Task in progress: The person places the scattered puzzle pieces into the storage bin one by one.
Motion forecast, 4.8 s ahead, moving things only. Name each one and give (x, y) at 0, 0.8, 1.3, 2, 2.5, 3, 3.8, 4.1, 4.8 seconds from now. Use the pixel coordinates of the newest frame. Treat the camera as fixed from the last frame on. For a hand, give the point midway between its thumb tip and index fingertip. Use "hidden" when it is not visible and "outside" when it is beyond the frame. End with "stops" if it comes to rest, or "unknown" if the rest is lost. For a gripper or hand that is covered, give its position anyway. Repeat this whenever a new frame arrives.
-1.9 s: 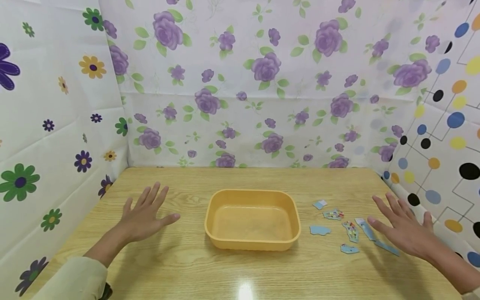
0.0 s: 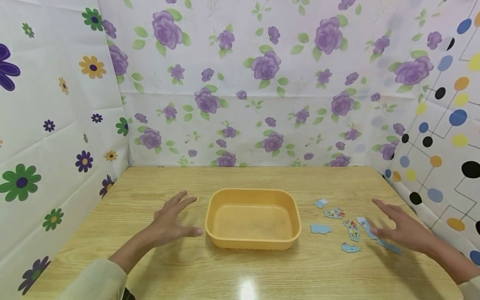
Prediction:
left hand: (198, 211) (204, 215) (208, 216) (212, 219) stops
right hand: (366, 211) (363, 216) (362, 217) (363, 219) (362, 222) (358, 223) stops

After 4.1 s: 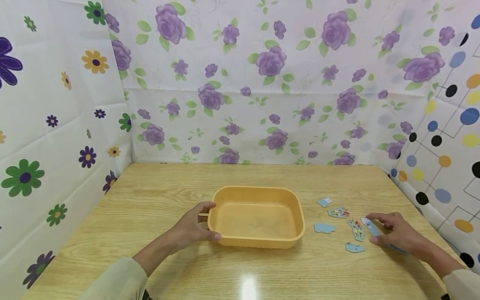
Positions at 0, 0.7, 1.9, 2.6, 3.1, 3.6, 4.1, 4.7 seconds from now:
light blue puzzle piece with a white tip: (372, 227) (372, 228) (367, 216) (354, 207) (340, 195) (322, 188) (306, 185) (285, 184)
right hand: (362, 225) (364, 226) (359, 213) (347, 203) (333, 193) (316, 187) (300, 184) (279, 183)

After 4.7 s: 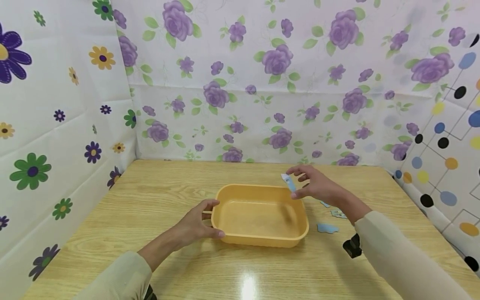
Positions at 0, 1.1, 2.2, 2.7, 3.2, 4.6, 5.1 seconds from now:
light blue puzzle piece with a white tip: (289, 183) (259, 185) (240, 200) (234, 202) (231, 204) (237, 219) (237, 219)
right hand: (284, 183) (254, 187) (236, 201) (232, 205) (228, 206) (238, 194) (251, 193)

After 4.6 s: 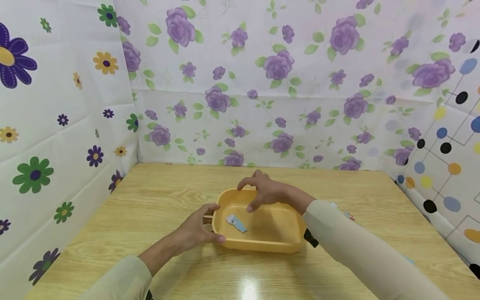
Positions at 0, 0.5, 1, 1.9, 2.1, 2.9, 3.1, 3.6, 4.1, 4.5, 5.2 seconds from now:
right hand: (239, 198) (252, 197) (270, 192) (302, 190) (311, 192) (335, 198) (340, 202) (360, 213) (382, 228) (389, 236) (392, 248)

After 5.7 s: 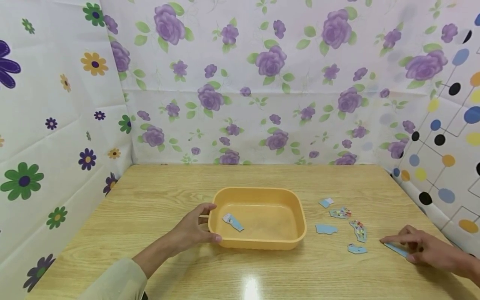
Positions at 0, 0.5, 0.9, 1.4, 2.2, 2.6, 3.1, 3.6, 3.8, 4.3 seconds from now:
narrow blue puzzle piece with a black back: (397, 249) (398, 245) (399, 244) (401, 239) (385, 213) (372, 204) (353, 197) (336, 190) (329, 188) (315, 188)
right hand: (386, 245) (386, 239) (385, 238) (390, 234) (378, 208) (367, 200) (349, 194) (331, 188) (324, 187) (311, 187)

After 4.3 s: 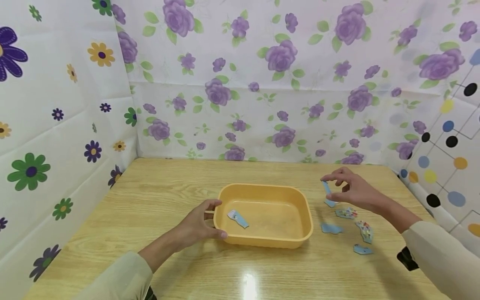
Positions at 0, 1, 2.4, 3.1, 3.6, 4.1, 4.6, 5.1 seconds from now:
narrow blue puzzle piece with a black back: (327, 188) (295, 187) (264, 200) (255, 205) (252, 210) stops
right hand: (318, 186) (288, 185) (256, 199) (249, 205) (247, 204) (249, 203) (257, 200) (268, 195)

